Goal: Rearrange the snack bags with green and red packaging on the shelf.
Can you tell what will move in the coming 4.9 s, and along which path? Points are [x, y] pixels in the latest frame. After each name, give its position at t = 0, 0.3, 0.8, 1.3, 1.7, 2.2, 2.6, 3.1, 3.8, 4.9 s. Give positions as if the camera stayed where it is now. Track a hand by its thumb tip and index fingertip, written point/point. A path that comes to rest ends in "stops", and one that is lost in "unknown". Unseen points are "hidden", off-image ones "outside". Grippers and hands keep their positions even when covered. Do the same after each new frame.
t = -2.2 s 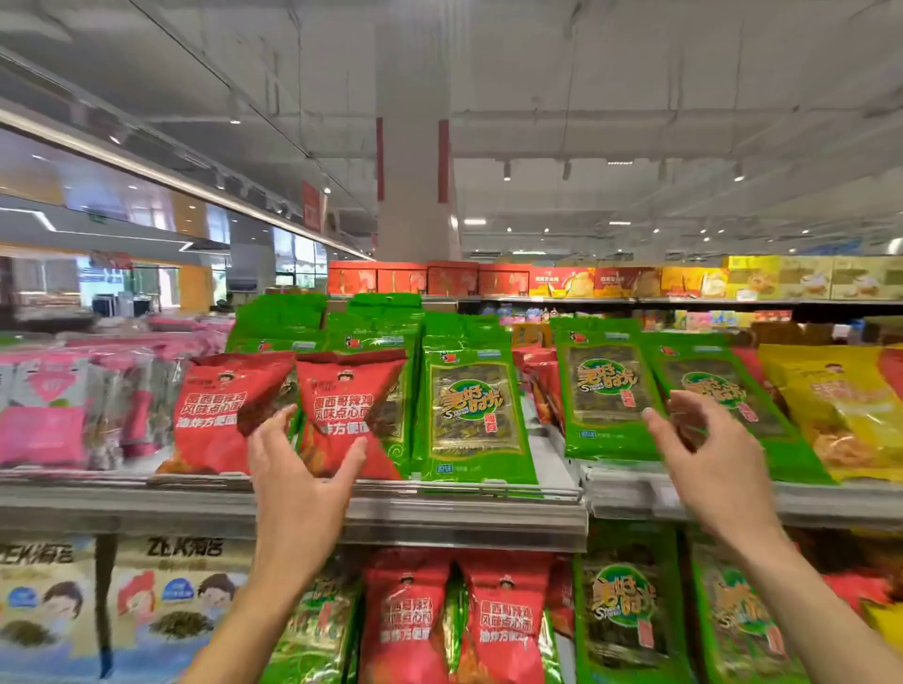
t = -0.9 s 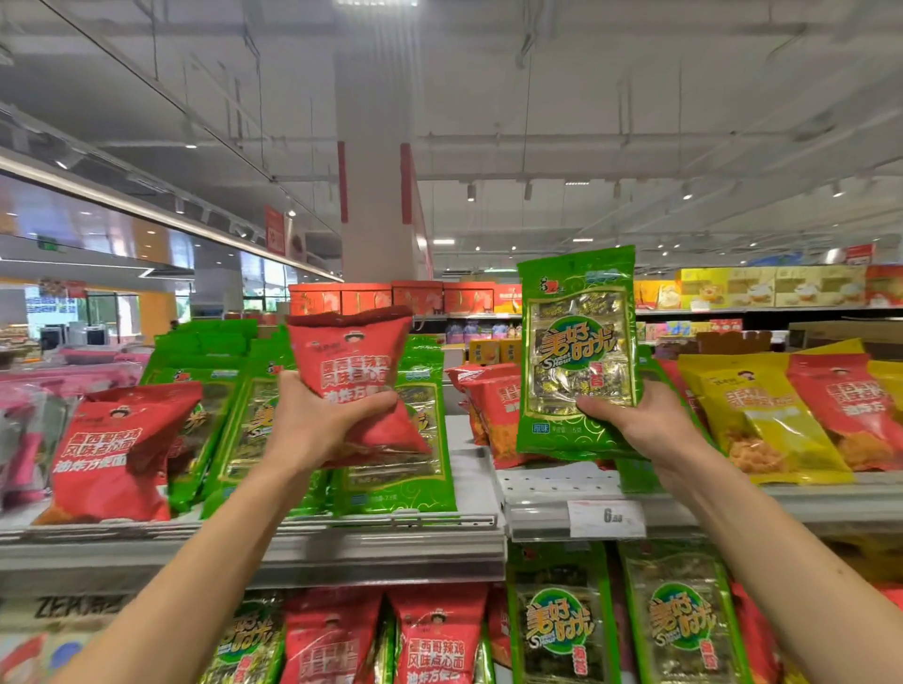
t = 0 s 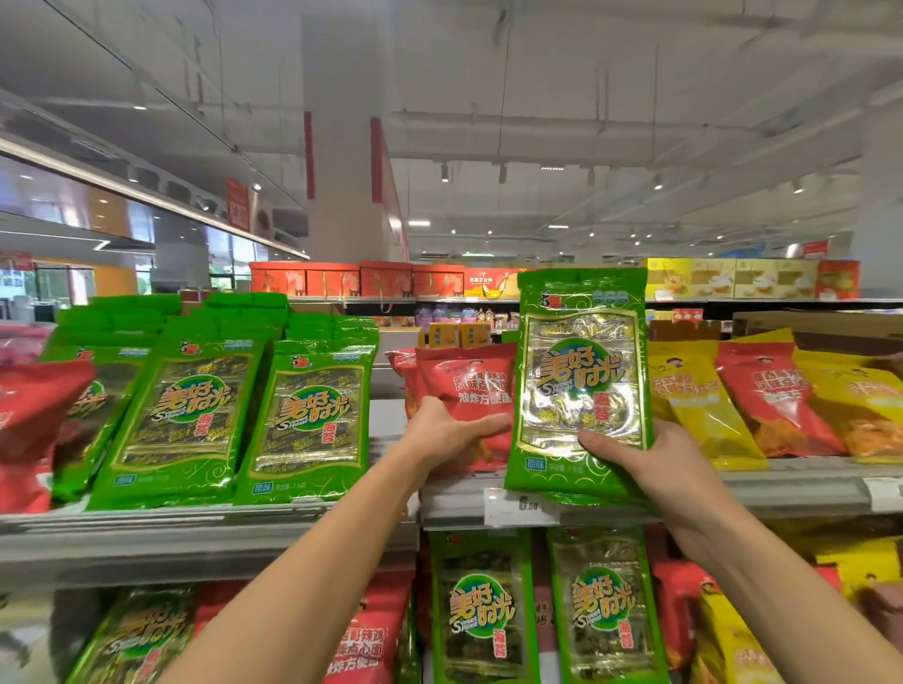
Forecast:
red noodle snack bag: [473, 402] [392, 415] stops
red noodle snack bag: [31, 430] [31, 430] [31, 430] [31, 430] [31, 430] [13, 438] outside [251, 336] [502, 386] [616, 398]
green seaweed pack: [581, 384] [478, 350] [222, 381] [180, 408] stops
green seaweed pack: [584, 389] [584, 389] [584, 389] [584, 389] [584, 389] [584, 389] [584, 389] [584, 389] [554, 400] [725, 365]
left hand: [512, 420]/[473, 414] [368, 408]/[373, 419] [87, 520]/[64, 528] [62, 513]/[58, 524] outside outside outside [272, 392]/[263, 364] [539, 411]/[508, 400] [632, 406]/[605, 400]
right hand: [574, 434]/[591, 419] [462, 407]/[495, 396] [163, 410]/[263, 391] [115, 461]/[200, 462] [134, 447]/[199, 449] [187, 463]/[225, 461] [184, 462]/[206, 475] [417, 405]/[421, 423] [578, 418]/[617, 424] [765, 403]/[773, 394]

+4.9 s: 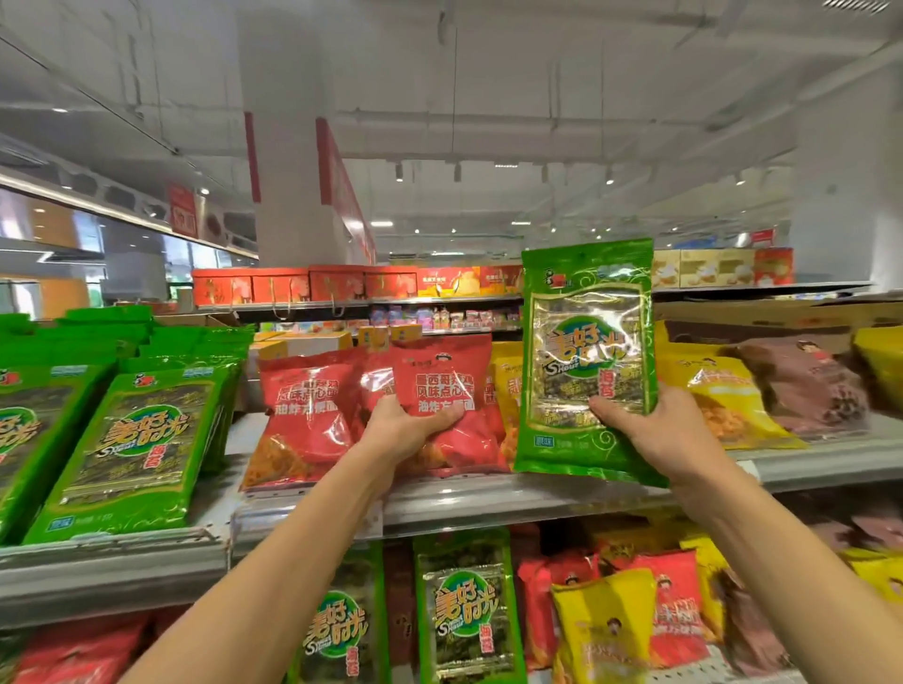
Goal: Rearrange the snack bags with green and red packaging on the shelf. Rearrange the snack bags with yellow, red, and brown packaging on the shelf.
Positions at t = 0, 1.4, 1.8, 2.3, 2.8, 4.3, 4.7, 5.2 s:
red noodle snack bag: [444, 402] [422, 416] stops
green seaweed pack: [586, 360] [145, 396] outside outside outside hidden hidden hidden
yellow noodle snack bag: [506, 395] [506, 395] [506, 395] [506, 395] [506, 395] [506, 395] [546, 405] [546, 408]
red noodle snack bag: [627, 391] [627, 391] [627, 391] [627, 391] [627, 391] [627, 391] [625, 393] [607, 394]
left hand: [466, 409]/[447, 403] outside outside outside outside [566, 434]/[523, 409] [579, 410]/[538, 413] [575, 422]/[542, 432]
right hand: [583, 400]/[601, 389] [77, 475]/[102, 449] outside outside outside [698, 452]/[708, 462] [623, 395]/[643, 405] [595, 407]/[604, 389]

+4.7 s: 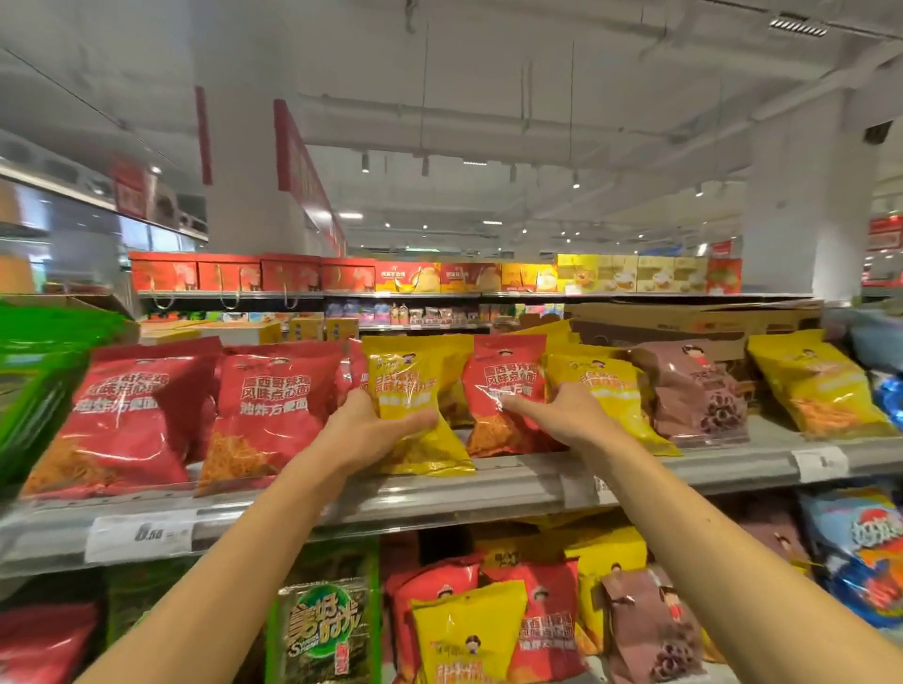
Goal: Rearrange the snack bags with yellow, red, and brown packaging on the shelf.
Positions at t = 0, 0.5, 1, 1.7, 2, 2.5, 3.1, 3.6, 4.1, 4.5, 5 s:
yellow noodle snack bag: [413, 406] [412, 410] [452, 384] [494, 391] [518, 396] stops
red noodle snack bag: [506, 395] [500, 395] [602, 334] [598, 365] [477, 364] [394, 402] [466, 392] stops
brown chocolate snack bag: [694, 391] [694, 391] [694, 391] [694, 391] [694, 391] [694, 391] [694, 391] [694, 391] [696, 390] [698, 386] [802, 376]
yellow noodle snack bag: [818, 382] [818, 382] [818, 382] [818, 382] [818, 382] [818, 382] [818, 382] [818, 382] [816, 383] [803, 382] outside
left hand: [438, 412]/[408, 415] [435, 425]/[407, 436] [482, 401]/[454, 393] [509, 392]/[492, 418] [412, 441]/[376, 459] [380, 462]/[343, 461] [613, 427]/[603, 441] [770, 415]/[707, 406] [740, 402]/[674, 390] [735, 404]/[660, 382] [844, 399]/[764, 373]
right hand: [496, 397]/[523, 408] [470, 409]/[492, 390] [575, 352]/[591, 346] [576, 389]/[585, 385] [451, 389]/[465, 381] [362, 423]/[392, 419] [612, 411]/[617, 414] [881, 454]/[880, 464] [832, 387]/[841, 378] [806, 402]/[813, 397] outside

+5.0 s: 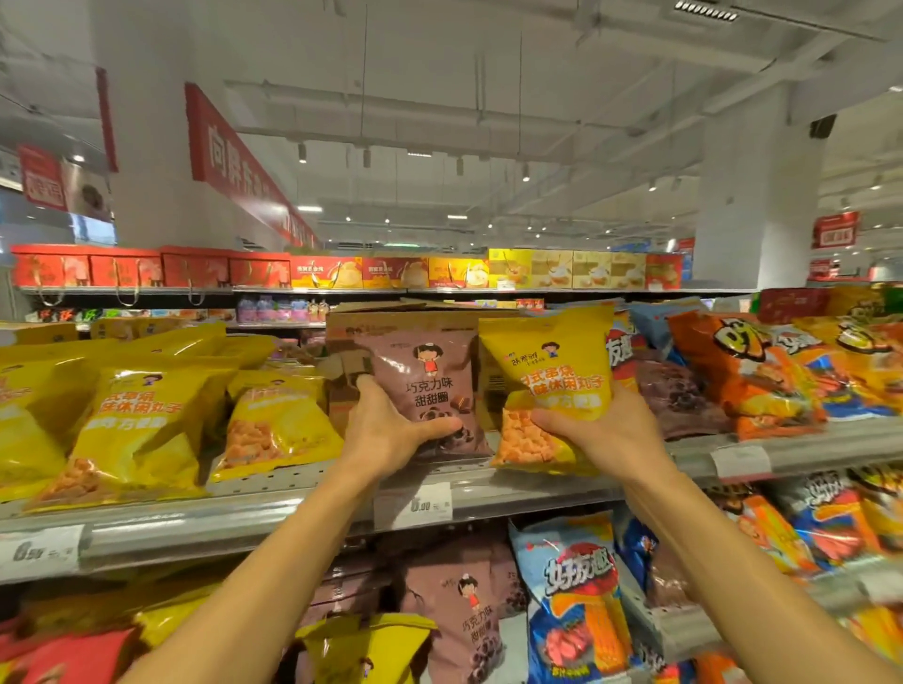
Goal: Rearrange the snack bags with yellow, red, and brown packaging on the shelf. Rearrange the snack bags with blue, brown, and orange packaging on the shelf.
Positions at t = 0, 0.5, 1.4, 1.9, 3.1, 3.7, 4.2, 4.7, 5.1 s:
brown chocolate snack bag: [429, 392] [469, 396] stops
yellow noodle snack bag: [550, 386] [562, 397] [272, 393] [270, 406] stops
blue chip bag: [622, 353] [622, 353] [622, 353] [622, 353] [590, 379] [595, 358] [671, 371] stops
brown chocolate snack bag: [677, 398] [677, 398] [677, 398] [677, 398] [658, 392] [708, 343] [813, 360] [759, 357] [594, 371]
left hand: [460, 421]/[391, 388] [501, 410]/[438, 399] [237, 500]/[210, 516] [307, 453]/[296, 483] [628, 405]/[611, 400] [635, 375]/[615, 376] [714, 389]/[686, 400] [699, 422]/[643, 418] [590, 446]/[551, 445]
right hand: [527, 416]/[553, 394] [540, 423]/[559, 402] [235, 421]/[307, 400] [291, 405]/[349, 388] [643, 402]/[658, 404] [696, 366]/[739, 349] [801, 373]/[818, 361] [749, 371]/[760, 355] [588, 382]/[618, 365]

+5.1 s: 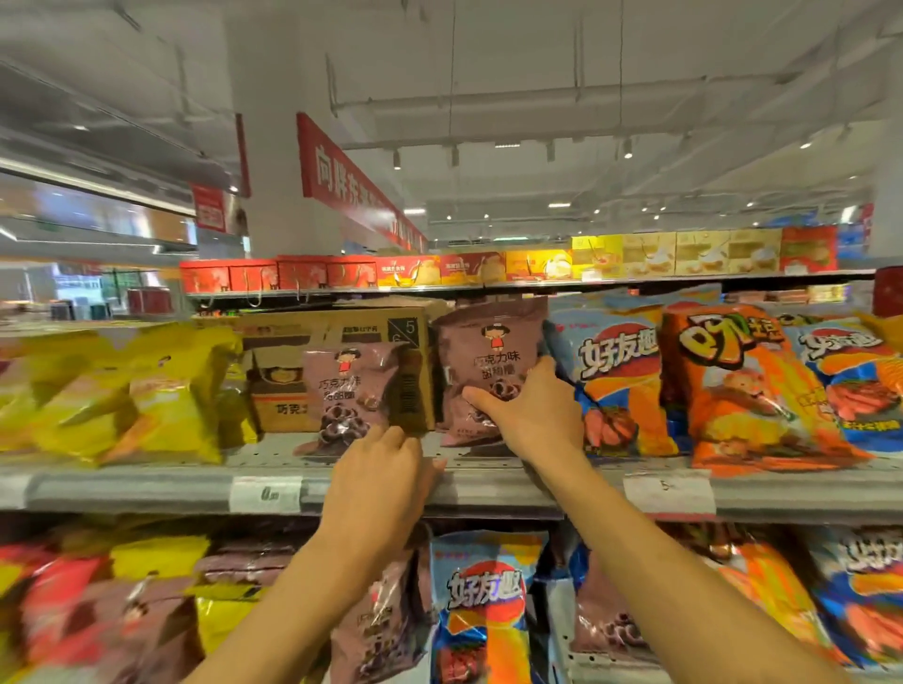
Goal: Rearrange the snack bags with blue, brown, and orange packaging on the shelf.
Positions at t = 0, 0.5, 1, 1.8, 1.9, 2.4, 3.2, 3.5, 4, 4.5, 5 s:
brown chocolate snack bag: [490, 374] [475, 388] [466, 393] stops
orange potato snack bag: [748, 385] [748, 385] [748, 385] [765, 385] [768, 384] [801, 353] [879, 373] stops
blue chip bag: [851, 385] [851, 385] [851, 385] [838, 385] [830, 386] outside outside [838, 337] [661, 380] [660, 383] [607, 378]
left hand: [444, 456]/[419, 451] [450, 455]/[424, 452] [672, 420]/[658, 416] [823, 397]/[747, 388] [820, 395]/[752, 392] [872, 371]/[786, 343] outside/[897, 382] [853, 432]/[764, 458] [763, 457]/[707, 455] [812, 459]/[780, 450] outside
right hand: [462, 385]/[527, 368] [445, 414]/[519, 393] [733, 383]/[729, 391] [839, 401]/[838, 398] [835, 404]/[840, 406] outside outside outside [725, 401]/[734, 392] [801, 399]/[793, 383] outside

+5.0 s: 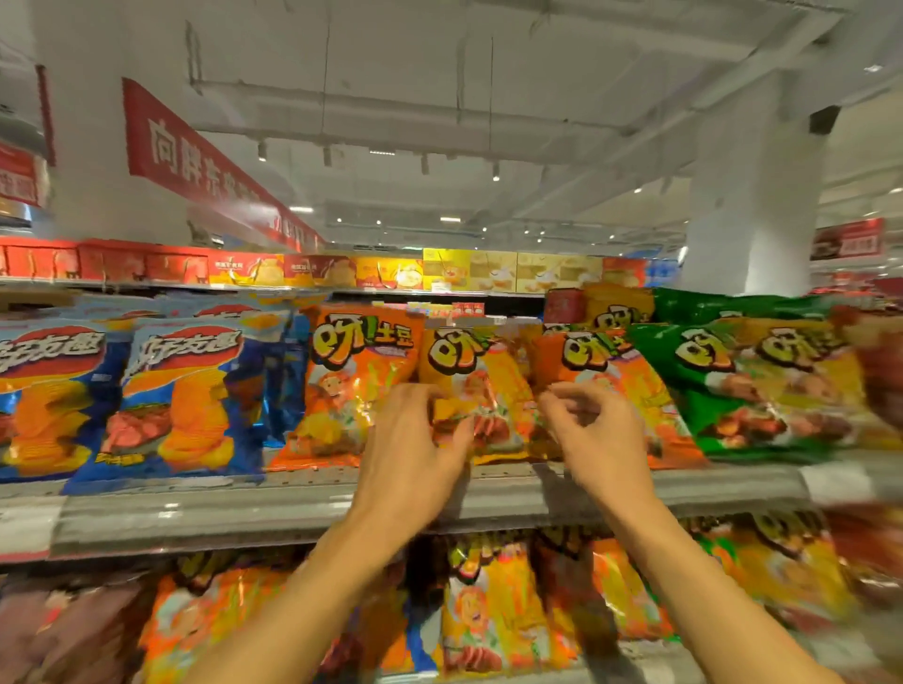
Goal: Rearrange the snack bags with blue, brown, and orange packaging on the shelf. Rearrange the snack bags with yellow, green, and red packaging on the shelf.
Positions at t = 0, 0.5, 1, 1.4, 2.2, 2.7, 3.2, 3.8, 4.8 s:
yellow potato snack bag: [480, 391] [498, 391] [500, 384] [550, 375] [616, 383] stops
orange potato snack bag: [614, 388] [601, 401] [597, 381] [684, 339] [676, 336] [472, 367] [474, 393] [415, 398] [415, 398]
yellow potato snack bag: [815, 381] [815, 381] [815, 381] [815, 381] [815, 381] [815, 381] [815, 381] [815, 381] outside
left hand: [473, 414]/[449, 392] [527, 388]/[498, 415] [530, 393]/[499, 390] [587, 387]/[543, 377] [572, 395]/[558, 430] [462, 463]/[426, 479] [471, 436]/[441, 448] [804, 395]/[713, 359] [833, 388]/[740, 360]
right hand: [541, 393]/[544, 393] [625, 396]/[622, 406] [612, 398]/[627, 377] [692, 355]/[702, 338] [685, 362]/[706, 341] [473, 387]/[513, 362] [480, 397]/[504, 390] [847, 370]/[847, 364] outside

